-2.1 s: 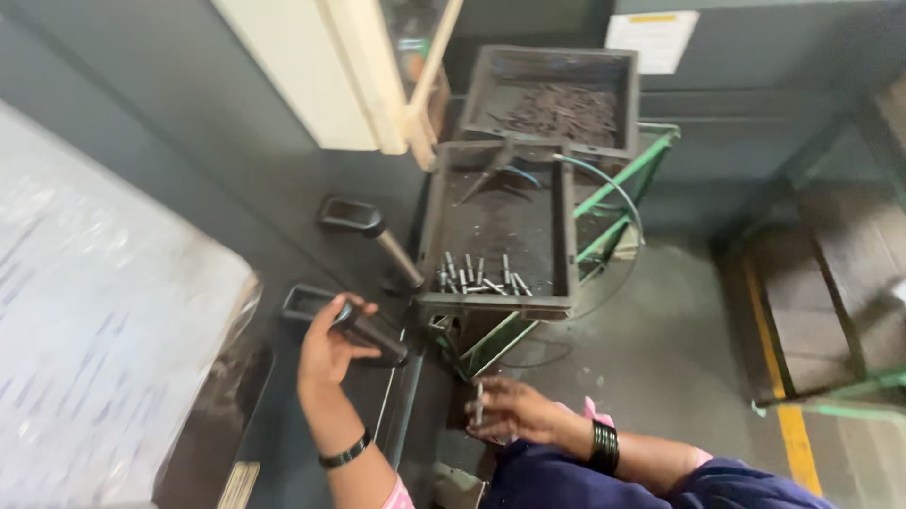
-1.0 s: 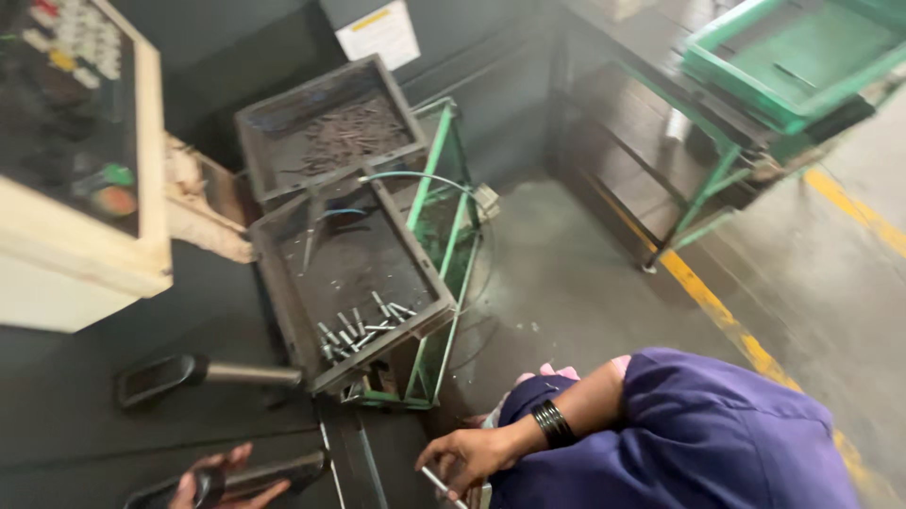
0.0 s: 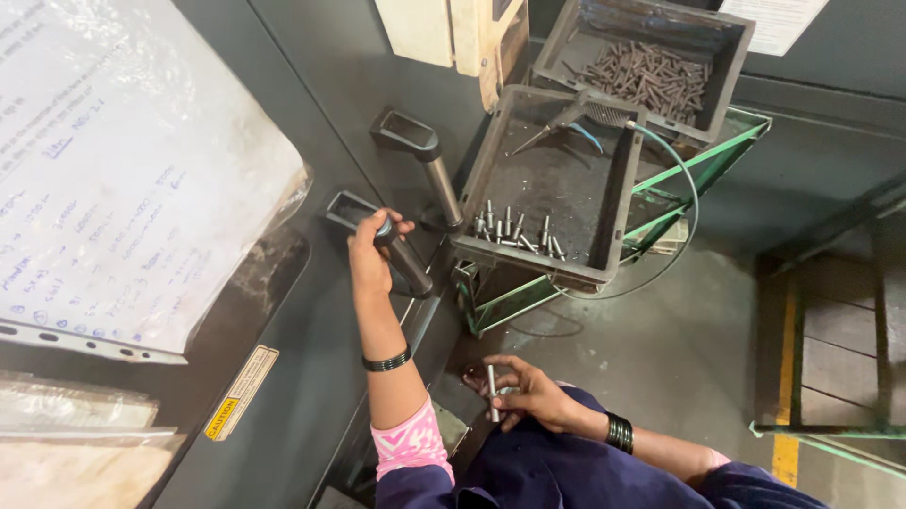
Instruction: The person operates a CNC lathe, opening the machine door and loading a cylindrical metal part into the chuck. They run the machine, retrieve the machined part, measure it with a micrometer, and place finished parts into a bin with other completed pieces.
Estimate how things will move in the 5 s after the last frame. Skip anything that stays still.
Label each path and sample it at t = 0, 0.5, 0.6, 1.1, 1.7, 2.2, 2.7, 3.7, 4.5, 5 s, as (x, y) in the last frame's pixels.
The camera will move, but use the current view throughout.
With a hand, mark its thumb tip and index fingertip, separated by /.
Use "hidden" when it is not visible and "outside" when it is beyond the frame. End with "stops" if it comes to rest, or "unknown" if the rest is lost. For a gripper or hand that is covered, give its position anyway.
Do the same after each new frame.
shiny steel pin: (493, 393) (490, 396) (490, 395) (492, 394) (492, 389) (486, 395) (483, 401) (485, 401) (488, 398) (448, 381)
grey sliding lathe door with paper sheets: (177, 254) (203, 222) (209, 226) (208, 229) (194, 216) (233, 205) (267, 211) (257, 207) (225, 200) (69, 291)
left hand: (378, 214)/(394, 217) (374, 216)/(390, 218) (374, 216)/(391, 219) (373, 215)/(390, 218) (373, 211)/(389, 215) (364, 214)/(380, 215) (359, 212)/(376, 217) (357, 209)/(374, 214) (361, 207)/(378, 212) (320, 337)/(332, 334)
right hand: (496, 402)/(485, 360) (493, 401)/(480, 364) (493, 401)/(482, 362) (496, 402)/(483, 361) (493, 405)/(485, 391) (491, 410)/(481, 396) (490, 414)/(478, 398) (491, 414)/(478, 399) (492, 413)/(481, 398) (458, 388)/(444, 380)

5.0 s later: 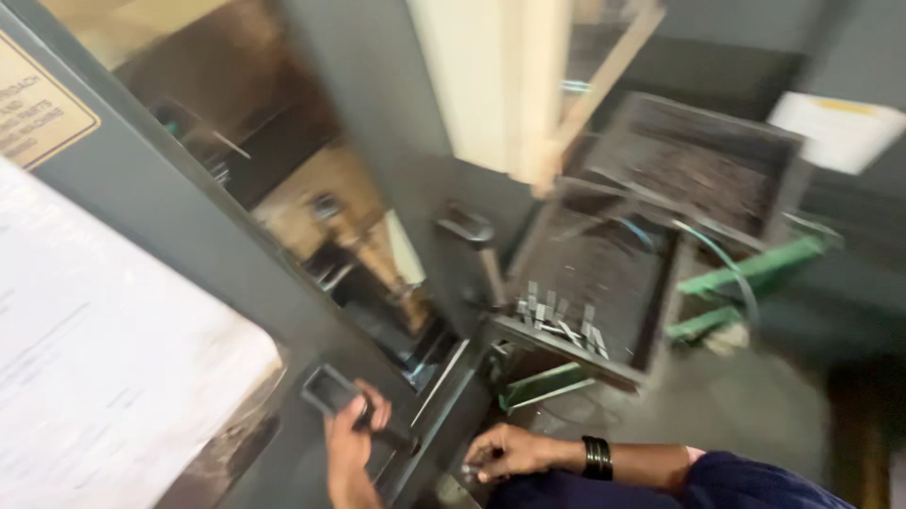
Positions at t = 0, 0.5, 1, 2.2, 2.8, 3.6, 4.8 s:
shiny steel pin: (471, 468) (396, 363) (388, 334) (186, 371) (177, 379) hidden hidden
machined steel pin with collar: hidden (143, 367) (174, 372) outside outside (384, 475) (516, 418)
grey sliding lathe door with paper sheets: (156, 332) outside outside outside outside (118, 471) (290, 431)
air blow gun with blue hose: (623, 212) (623, 212) (623, 212) (623, 212) (623, 212) (623, 212) (692, 274)
left hand: (354, 404)/(366, 402) outside (190, 368)/(183, 364) outside outside (368, 476)/(378, 455) (482, 413)/(475, 408)
right hand: (480, 478)/(467, 466) (401, 376)/(387, 372) (393, 337)/(382, 331) (189, 367)/(181, 365) (170, 392)/(166, 383) (547, 196)/(557, 188) (702, 291)/(667, 279)

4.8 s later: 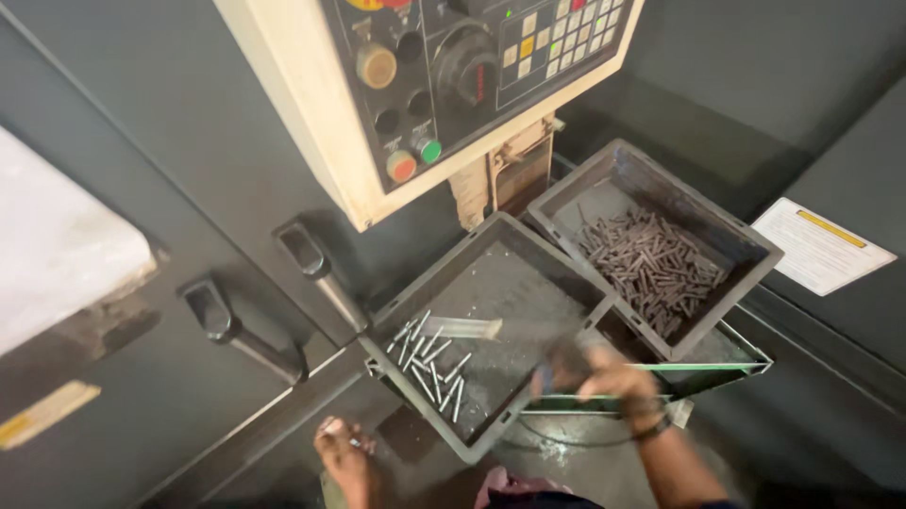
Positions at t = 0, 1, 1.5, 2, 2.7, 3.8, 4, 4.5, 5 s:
machined steel pin with collar: (357, 443) outside outside outside outside outside outside outside outside
air blow gun with blue hose: (563, 368) outside (466, 418) hidden hidden hidden hidden hidden hidden
left hand: (333, 425)/(333, 417) (285, 506)/(299, 493) outside outside outside outside outside outside outside
right hand: (573, 387)/(552, 360) outside (495, 448)/(478, 417) (407, 364)/(412, 352) outside outside outside outside outside

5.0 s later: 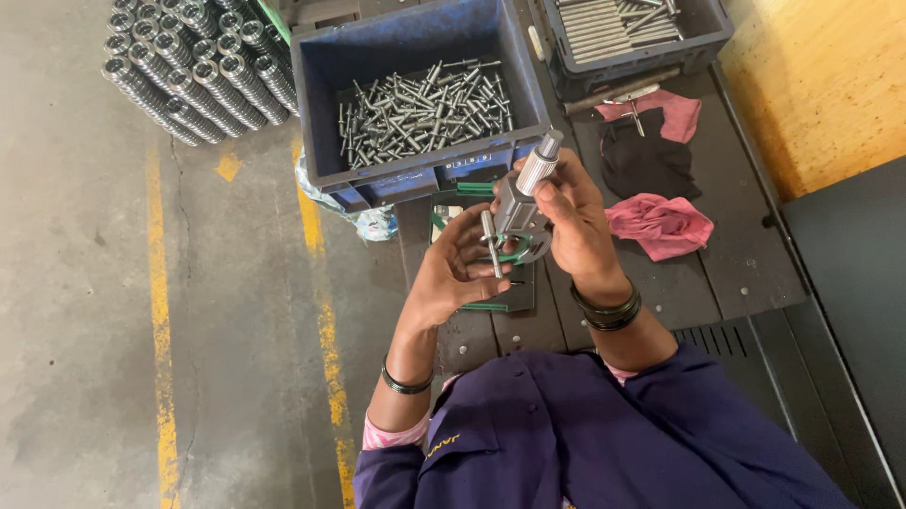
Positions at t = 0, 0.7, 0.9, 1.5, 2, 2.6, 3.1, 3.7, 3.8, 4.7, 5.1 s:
digital micrometer: (524, 202) (523, 204) (526, 208) (526, 207) (528, 207) (530, 208) (526, 209) (527, 211) (528, 211) (535, 228) (532, 227)
left hand: (504, 285)/(489, 205) (505, 282)/(493, 207) (507, 281)/(495, 210) (510, 282)/(496, 215) (511, 282)/(497, 216) (512, 283)/(501, 219) (510, 281)/(501, 223) (507, 282)/(501, 225) (508, 283)/(502, 225) (507, 284)/(488, 219) (508, 284)/(490, 220)
right hand: (548, 189)/(526, 165) (544, 192)/(524, 167) (557, 189)/(523, 168) (552, 182)/(527, 162) (551, 178)/(528, 163) (554, 181)/(532, 166) (549, 179)/(527, 166) (551, 184)/(530, 173) (551, 185)/(532, 173) (568, 202)/(530, 190) (561, 203)/(534, 188)

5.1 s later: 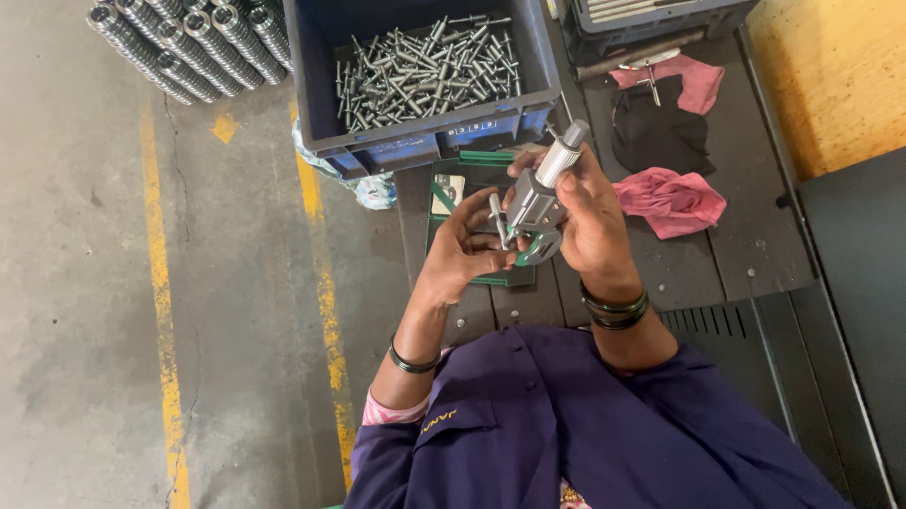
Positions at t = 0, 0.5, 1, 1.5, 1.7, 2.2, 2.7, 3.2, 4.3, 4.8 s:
machined steel pin with collar: (498, 222) (497, 222) (497, 223) (499, 224) (499, 226) (450, 203) hidden hidden hidden hidden
digital micrometer: (538, 199) (535, 197) (535, 197) (535, 200) (537, 202) (537, 205) (502, 246) (506, 241) hidden hidden
left hand: (510, 258)/(494, 191) (508, 254)/(495, 192) (507, 255)/(493, 195) (507, 257)/(495, 196) (507, 257)/(495, 196) (467, 234)/(441, 180) (408, 69)/(367, 44) (517, 204)/(525, 171) outside outside
right hand: (571, 175)/(542, 157) (568, 171)/(539, 156) (568, 173)/(538, 152) (568, 174)/(538, 159) (574, 174)/(535, 159) (556, 189)/(539, 166) (513, 227)/(515, 221) (517, 270)/(534, 255) outside outside

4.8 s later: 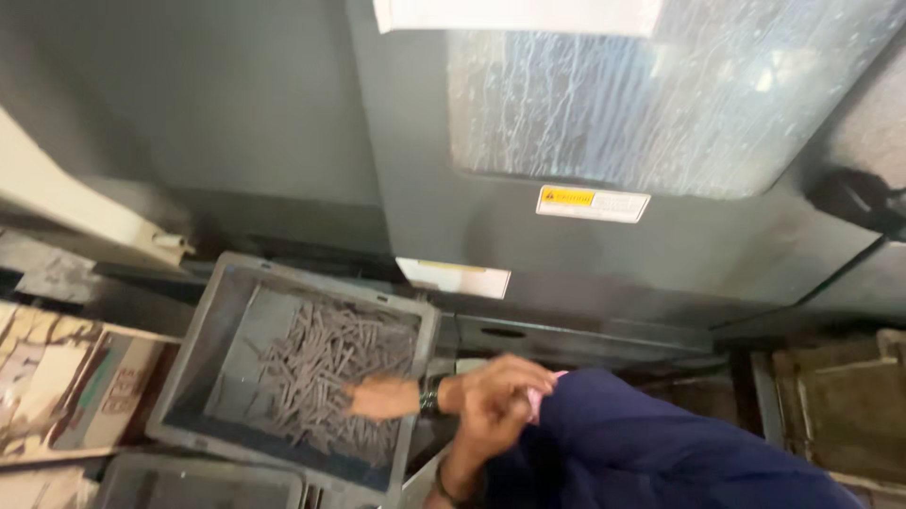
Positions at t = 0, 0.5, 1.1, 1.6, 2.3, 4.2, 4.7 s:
dark unmachined metal rod: hidden hidden hidden (633, 410) (677, 254) (576, 70) (585, 68)
grey sliding lathe door with wet window: (609, 156) (609, 156) (609, 156) (485, 131) (343, 155) (362, 148) (362, 148)
left hand: (513, 394)/(533, 386) (474, 422)/(487, 404) outside/(887, 112) (861, 210)/(814, 230) (527, 170)/(482, 175) unknown
right hand: (394, 414)/(378, 406) (366, 417)/(365, 407) (584, 418)/(588, 408) (624, 423)/(609, 404) (687, 254)/(688, 234) (594, 71)/(592, 73) (584, 82)/(589, 66)

